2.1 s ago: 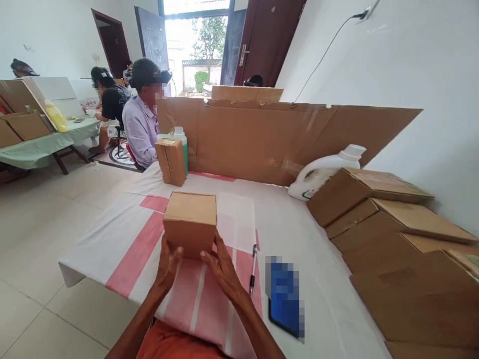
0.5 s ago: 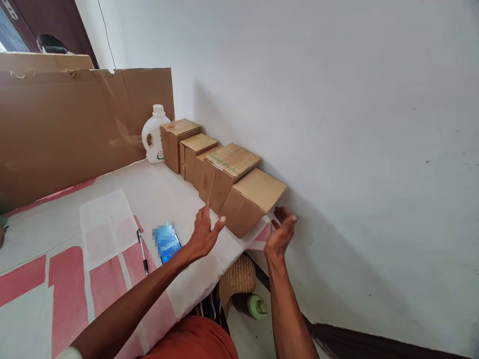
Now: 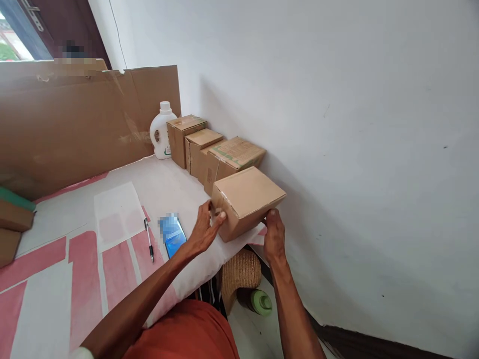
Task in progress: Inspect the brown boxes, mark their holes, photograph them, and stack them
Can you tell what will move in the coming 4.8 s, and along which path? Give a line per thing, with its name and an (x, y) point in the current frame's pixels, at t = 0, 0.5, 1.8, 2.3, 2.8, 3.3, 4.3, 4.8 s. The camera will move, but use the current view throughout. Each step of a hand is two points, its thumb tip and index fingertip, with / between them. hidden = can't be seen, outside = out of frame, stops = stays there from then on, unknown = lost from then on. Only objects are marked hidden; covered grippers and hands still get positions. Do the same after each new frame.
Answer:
brown box with torn corner hole: (245, 202) (84, 247) (68, 286) (71, 312) (79, 307) (76, 338) (50, 352) (63, 350)
left hand: (221, 210)/(216, 198) (39, 293)/(62, 259) (17, 352)/(20, 305) (23, 327)/(23, 290) (46, 294)/(49, 270) (40, 312)/(52, 284) (7, 357)/(9, 309) (23, 346)/(25, 302)
right hand: (267, 210)/(255, 205) (122, 253)/(125, 232) (116, 270)/(117, 261) (89, 293)/(109, 270) (66, 280)/(88, 245) (61, 297)/(86, 266) (144, 248)/(152, 252) (145, 240)/(148, 246)

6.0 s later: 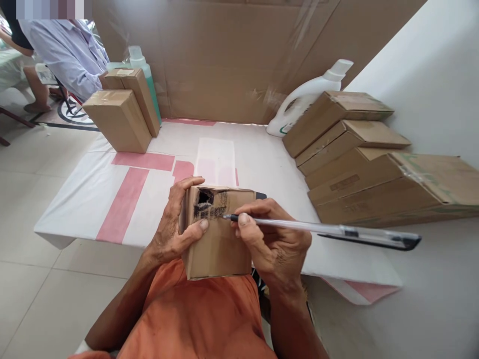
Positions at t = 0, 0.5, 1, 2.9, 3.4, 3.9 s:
brown box with torn corner hole: (218, 232) (208, 233) (207, 234) (197, 226) (191, 197) (193, 198)
clear pen with black grip: (322, 229) (319, 161) (234, 197) stops
smartphone with blue screen: (260, 196) (260, 196) (260, 196) (289, 206) (258, 199) (263, 204)
left hand: (207, 220)/(202, 182) (194, 220)/(189, 182) (196, 219)/(188, 181) (171, 204)/(179, 182) (164, 171)/(181, 172) (179, 192)/(184, 189)
right hand: (239, 211)/(234, 220) (267, 160)/(262, 169) (237, 206)/(247, 204) (313, 208)/(279, 212) (261, 199)/(260, 209) (201, 228)/(201, 214)

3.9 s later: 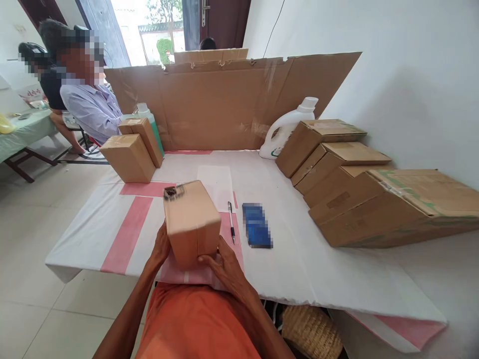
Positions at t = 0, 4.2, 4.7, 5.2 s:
brown box with torn corner hole: (192, 221) (116, 175) stops
green-printed coconut carton: (393, 207) (207, 196) (192, 186) (180, 195)
left hand: (178, 217)/(183, 214) (186, 223)/(182, 211) (160, 198)/(166, 190) (135, 200)/(148, 191)

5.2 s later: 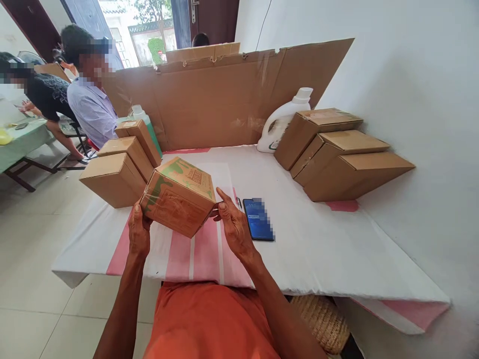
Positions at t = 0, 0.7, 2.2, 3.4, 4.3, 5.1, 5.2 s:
green-printed coconut carton: (180, 196) (181, 184) (204, 266) (212, 281) (220, 274) (213, 277) (214, 277)
clear pen with black grip: (239, 202) (239, 202) (239, 202) (239, 202) (249, 203) (245, 246) (245, 246)
left hand: (135, 204)/(148, 194) (159, 193)/(157, 189) (175, 210)/(177, 202) (180, 220)/(183, 209) (198, 237)/(194, 209) (205, 241)/(194, 211) (203, 241)/(193, 211)
right hand: (218, 202)/(212, 187) (210, 173)/(206, 179) (238, 250)/(218, 238) (200, 205)/(208, 202) (247, 215)/(251, 221) (209, 235)/(199, 234) (209, 236)/(200, 237)

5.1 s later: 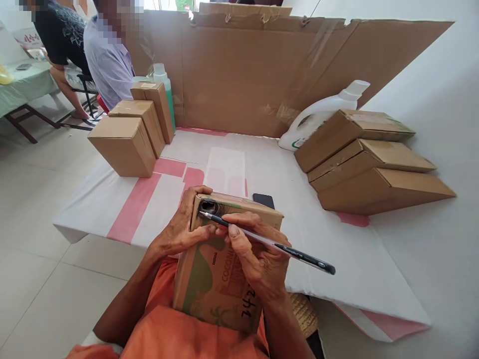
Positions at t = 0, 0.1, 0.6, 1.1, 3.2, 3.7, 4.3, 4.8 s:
green-printed coconut carton: (225, 264) (225, 264) (225, 261) (225, 261) hidden (208, 271) (225, 254) (218, 231)
clear pen with black grip: (268, 242) (268, 242) (322, 166) (249, 187) (260, 204) stops
smartphone with blue screen: (263, 201) (263, 201) (263, 201) (263, 201) hidden (247, 243) (283, 208) (281, 213)
left hand: (221, 228)/(210, 194) (219, 227)/(210, 194) (211, 224)/(207, 192) (209, 217)/(202, 188) unknown
right hand: (230, 224)/(221, 221) (230, 224)/(221, 224) (282, 153)/(272, 160) (242, 203)/(243, 202) unknown

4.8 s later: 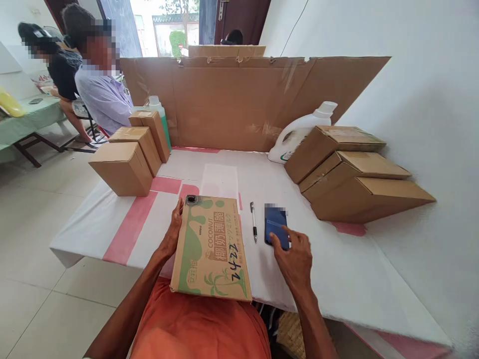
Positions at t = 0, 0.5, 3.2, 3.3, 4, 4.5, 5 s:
green-printed coconut carton: (211, 247) (174, 278) (104, 180) stops
flat brown box with white label: (367, 199) (367, 199) (388, 215) (373, 204) (203, 202) (200, 218) (209, 220)
left hand: (177, 213)/(185, 200) (112, 250)/(150, 236) (361, 202)/(328, 191) (335, 193)/(318, 182) (177, 208)/(188, 209) (177, 217)/(174, 204) (171, 209)/(178, 225)
right hand: (272, 234)/(277, 229) (244, 255)/(212, 239) (424, 223)/(403, 225) (400, 223)/(389, 221) (220, 227)/(223, 214) (226, 238)/(225, 225) (252, 230)/(236, 214)

